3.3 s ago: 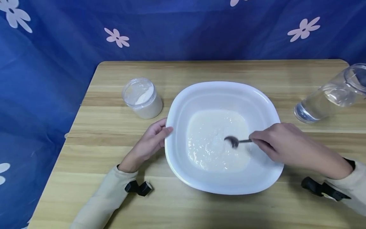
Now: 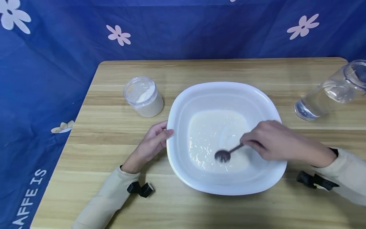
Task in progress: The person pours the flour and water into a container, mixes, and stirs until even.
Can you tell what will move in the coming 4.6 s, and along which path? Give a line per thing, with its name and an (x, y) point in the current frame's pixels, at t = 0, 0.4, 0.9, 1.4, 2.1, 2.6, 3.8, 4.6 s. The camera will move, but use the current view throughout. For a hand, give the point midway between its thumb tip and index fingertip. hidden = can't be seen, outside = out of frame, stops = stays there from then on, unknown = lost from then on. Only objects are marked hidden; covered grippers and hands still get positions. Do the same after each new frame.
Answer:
small dark metal spoon: (234, 149) (228, 151) (221, 144) (218, 116) (221, 133) (220, 153) (237, 128) hidden
right hand: (239, 143) (231, 146) (222, 138) (221, 116) (225, 132) (225, 150) (244, 130) unknown

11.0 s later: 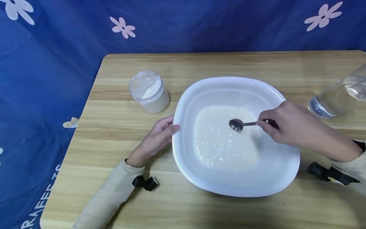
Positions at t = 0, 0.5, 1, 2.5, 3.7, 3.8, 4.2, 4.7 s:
small dark metal spoon: (249, 124) (244, 124) (237, 125) (219, 144) (236, 151) (237, 145) (239, 148) (223, 124)
right hand: (251, 127) (249, 129) (245, 128) (225, 146) (245, 150) (247, 148) (249, 147) (228, 133)

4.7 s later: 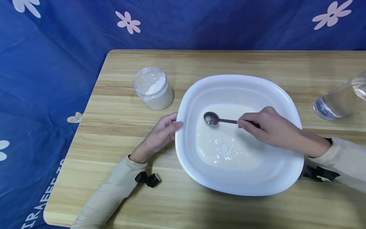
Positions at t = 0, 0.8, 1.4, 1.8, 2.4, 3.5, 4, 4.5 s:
small dark metal spoon: (226, 121) (229, 112) (228, 123) (254, 108) (268, 109) (269, 151) (251, 157) hidden
right hand: (231, 130) (230, 119) (233, 127) (258, 115) (267, 109) (267, 152) (250, 156) unknown

